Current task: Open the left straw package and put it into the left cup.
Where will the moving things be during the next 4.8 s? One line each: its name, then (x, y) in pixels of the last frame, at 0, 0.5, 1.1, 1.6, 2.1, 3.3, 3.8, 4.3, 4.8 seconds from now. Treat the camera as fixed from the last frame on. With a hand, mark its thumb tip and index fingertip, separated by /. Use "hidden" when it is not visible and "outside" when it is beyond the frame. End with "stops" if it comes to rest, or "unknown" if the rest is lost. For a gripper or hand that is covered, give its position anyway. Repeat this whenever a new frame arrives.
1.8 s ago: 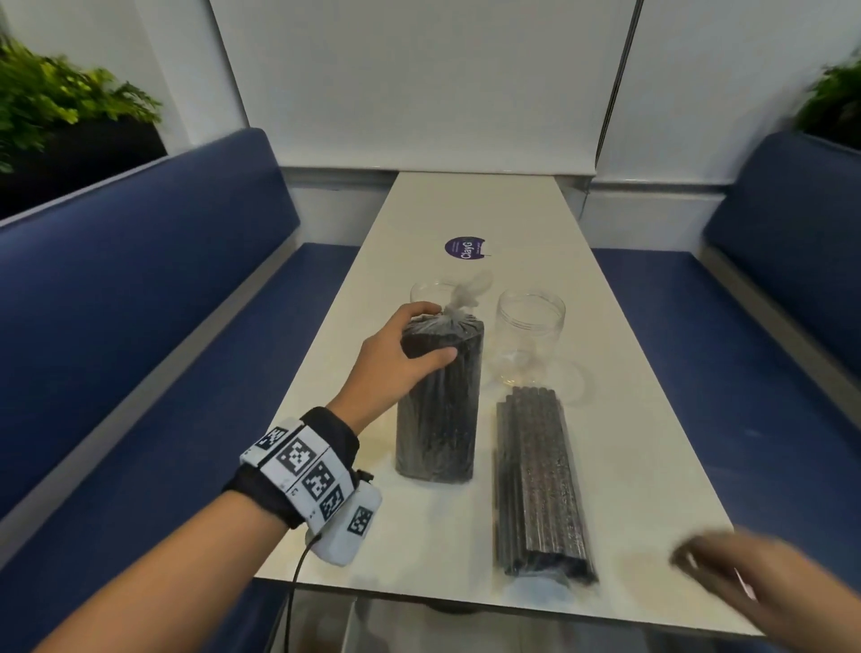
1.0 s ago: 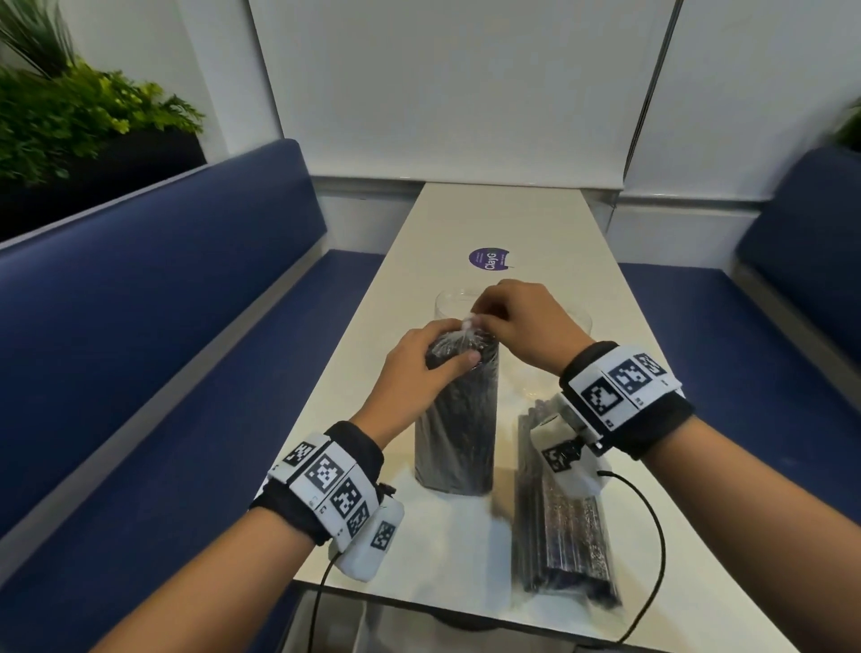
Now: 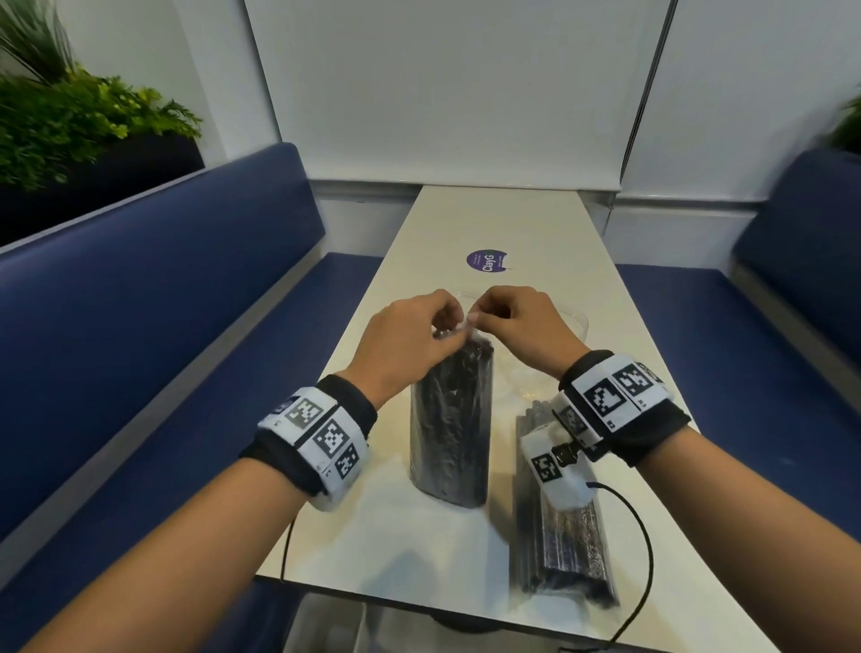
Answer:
bundle of thin black straws: (452, 420) (471, 397) (456, 399) (451, 396) (450, 392) (449, 383) (438, 344) (461, 245) (464, 264)
clear plastic straw bag: (452, 415) (471, 393) (456, 390) (451, 389) (451, 392) (450, 396) (441, 361) (462, 233) (466, 247)
left hand: (470, 323)/(460, 316) (468, 306)/(459, 312) (443, 279)/(433, 271) (450, 228)/(431, 179) (475, 405)/(443, 330) (473, 410)/(442, 363) (447, 346)/(405, 310) (444, 237)/(463, 251) (435, 224)/(462, 270)
right hand: (470, 310)/(470, 315) (471, 297)/(470, 301) (470, 298)/(468, 295) (432, 357)/(442, 313) (420, 390)/(441, 334) (427, 404)/(453, 360) (455, 338)/(452, 290) (472, 274)/(468, 247) (468, 266)/(466, 259)

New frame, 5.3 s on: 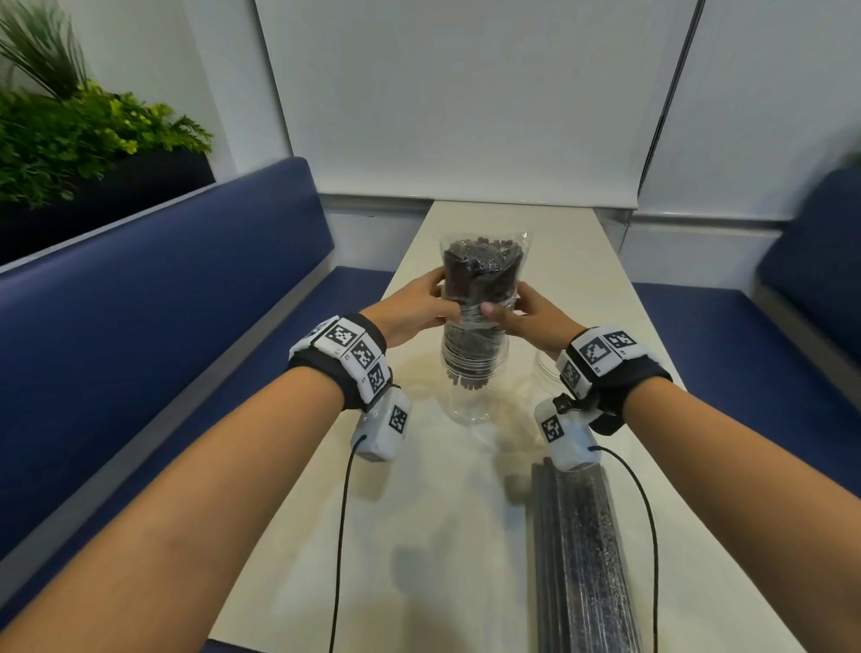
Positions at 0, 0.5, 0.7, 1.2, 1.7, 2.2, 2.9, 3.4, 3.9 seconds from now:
bundle of thin black straws: (476, 312) (477, 354) (474, 359) (474, 359) (473, 359) (474, 354) (477, 339) (474, 344) (477, 346)
clear plastic straw bag: (479, 292) (485, 245) (480, 232) (429, 277) (390, 460) (448, 480) (462, 468) stops
left hand: (467, 316)/(473, 275) (460, 198)/(473, 196) (448, 194)/(407, 159) (393, 259)/(435, 284) (395, 413)/(391, 402) (463, 462)/(443, 405) (492, 346)/(465, 292) (481, 327)/(416, 252) (447, 412)/(417, 355)
right hand: (473, 305)/(488, 282) (474, 299)/(502, 252) (505, 251)/(501, 251) (457, 228)/(460, 220) (483, 376)/(456, 350) (485, 380)/(519, 330) (447, 320)/(478, 297) (484, 295)/(539, 259) (499, 332)/(529, 304)

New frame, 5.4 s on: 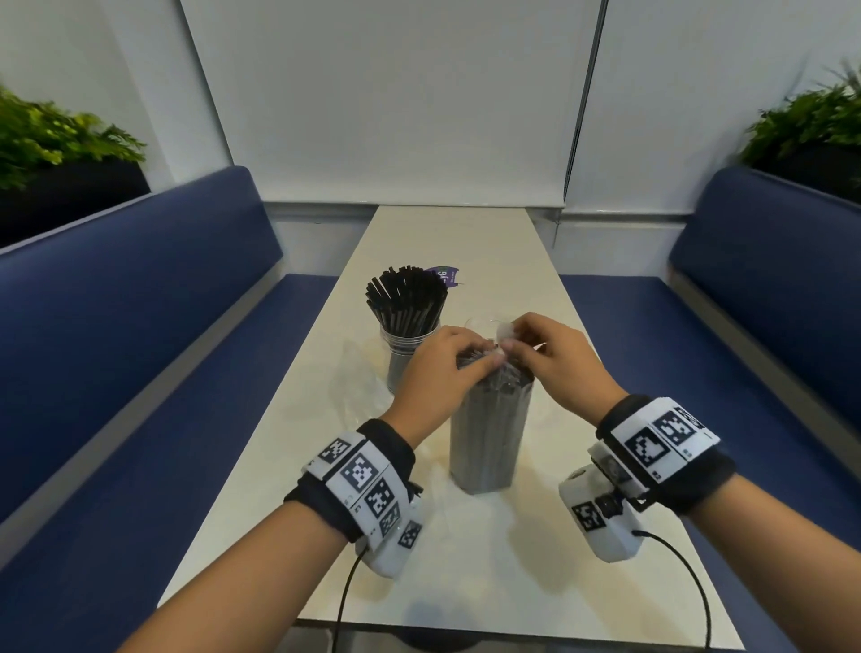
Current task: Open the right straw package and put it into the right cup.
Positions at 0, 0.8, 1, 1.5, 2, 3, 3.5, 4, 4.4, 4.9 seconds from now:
left hand: (500, 353)/(492, 346) (481, 348)/(477, 349) (464, 338)/(473, 334) (490, 340)/(481, 336) (500, 342)/(498, 343) (471, 313)/(471, 305) (497, 292)/(487, 271) (508, 423)/(469, 367) (509, 396)/(457, 323) (511, 400)/(454, 328)
right hand: (506, 340)/(507, 334) (488, 334)/(483, 335) (509, 324)/(506, 325) (492, 326)/(495, 331) (509, 318)/(506, 321) (501, 324)/(493, 324) (489, 354)/(496, 337) (467, 429)/(495, 374) (469, 425)/(497, 351) (483, 420)/(520, 333)

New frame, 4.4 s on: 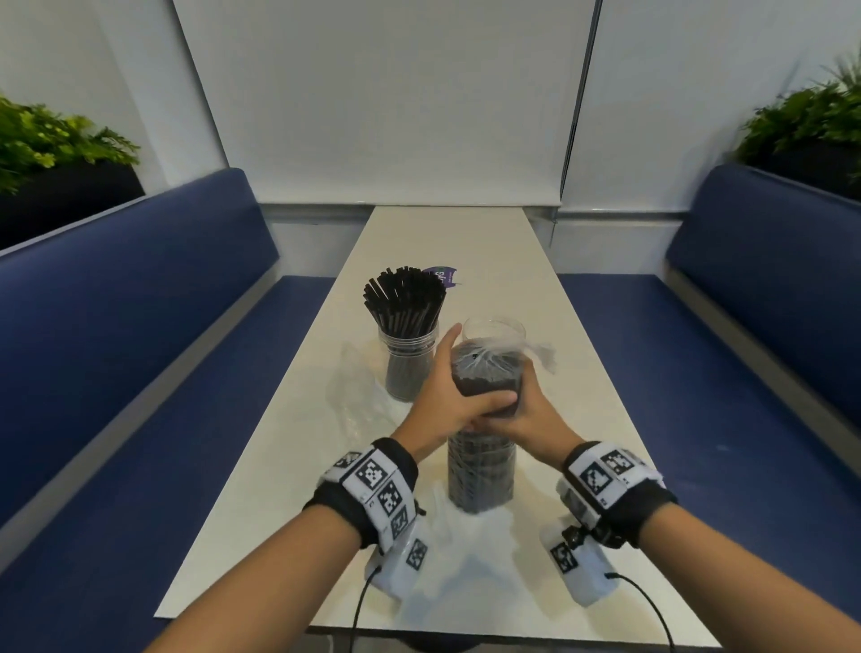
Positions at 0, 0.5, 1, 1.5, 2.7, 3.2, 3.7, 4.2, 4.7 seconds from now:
bundle of thick black straws: (483, 428) (484, 429) (483, 427) (481, 427) (491, 418) (526, 308) (506, 262) (505, 280) (497, 307)
clear plastic straw bag: (483, 425) (484, 426) (483, 427) (481, 434) (492, 450) (527, 304) (511, 248) (507, 260) (497, 287)
left hand: (509, 396)/(456, 323) (512, 401)/(453, 329) (510, 401)/(461, 338) (509, 416)/(469, 354) (510, 410)/(465, 362) (516, 344)/(500, 264) (515, 280)/(483, 238) (520, 275)/(483, 255) (498, 256)/(492, 240)
right hand: (469, 426)/(497, 351) (483, 421)/(519, 333) (480, 422)/(511, 336) (474, 444)/(502, 358) (478, 451)/(505, 383) (546, 256)/(514, 295) (550, 228)/(505, 264) (551, 229)/(511, 260) (520, 248)/(508, 258)

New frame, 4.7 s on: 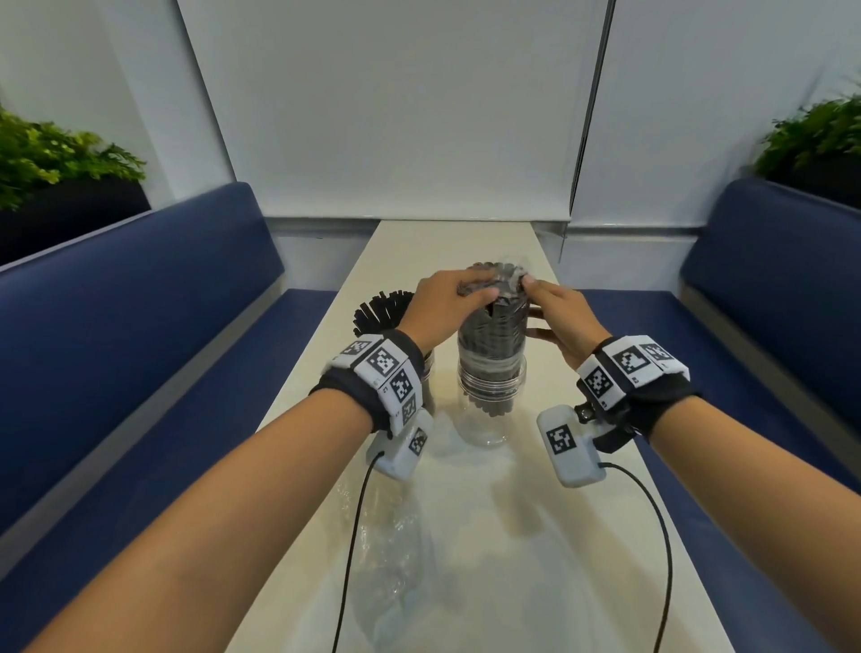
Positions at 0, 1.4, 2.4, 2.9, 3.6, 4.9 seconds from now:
bundle of thick black straws: (494, 339) (492, 363) (490, 374) stops
clear plastic straw bag: (495, 318) (496, 315) (497, 298) (494, 304) (503, 277) (506, 282)
left hand: (495, 286)/(490, 266) (490, 309)/(473, 297) (489, 277)/(487, 281) (487, 313)/(467, 321) (496, 270)/(489, 263) (487, 272)/(497, 261)
right hand: (520, 277)/(507, 285) (492, 299)/(503, 273) (482, 334)/(486, 302) (484, 322)/(491, 296) (496, 297)/(501, 305) (505, 302)/(492, 298)

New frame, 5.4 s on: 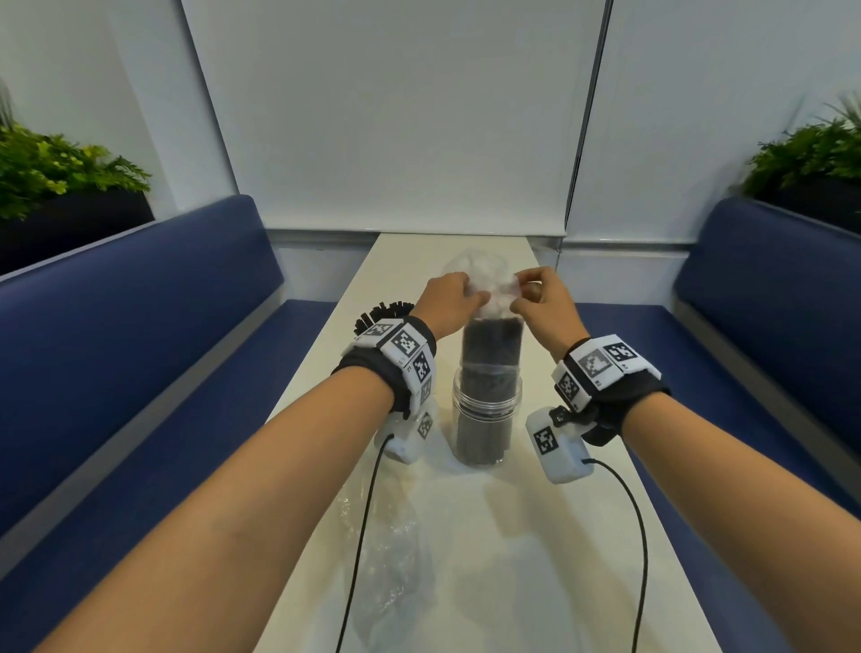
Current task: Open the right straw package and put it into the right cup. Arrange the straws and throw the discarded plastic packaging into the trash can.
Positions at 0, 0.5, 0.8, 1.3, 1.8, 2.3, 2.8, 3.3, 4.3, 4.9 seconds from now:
clear plastic straw bag: (490, 303) (492, 298) (486, 273) (464, 252) (382, 414) (444, 543) (444, 543) (444, 543) (444, 543) (380, 565)
left hand: (490, 292)/(474, 301) (510, 284)/(487, 278) (486, 261)/(476, 259) (441, 230)/(433, 230) (379, 417)/(349, 382) (395, 430)/(375, 425) (496, 420)/(462, 351) (510, 395)/(474, 337) (497, 447)/(487, 375) (376, 534)/(361, 480)
right hand: (511, 303)/(514, 278) (503, 312)/(502, 317) (473, 299)/(518, 267) (507, 265)/(497, 255) (425, 431)/(413, 395) (483, 435)/(523, 389) (487, 395)/(512, 338) (478, 375)/(497, 337) (533, 336)/(571, 300) (377, 490)/(362, 450)

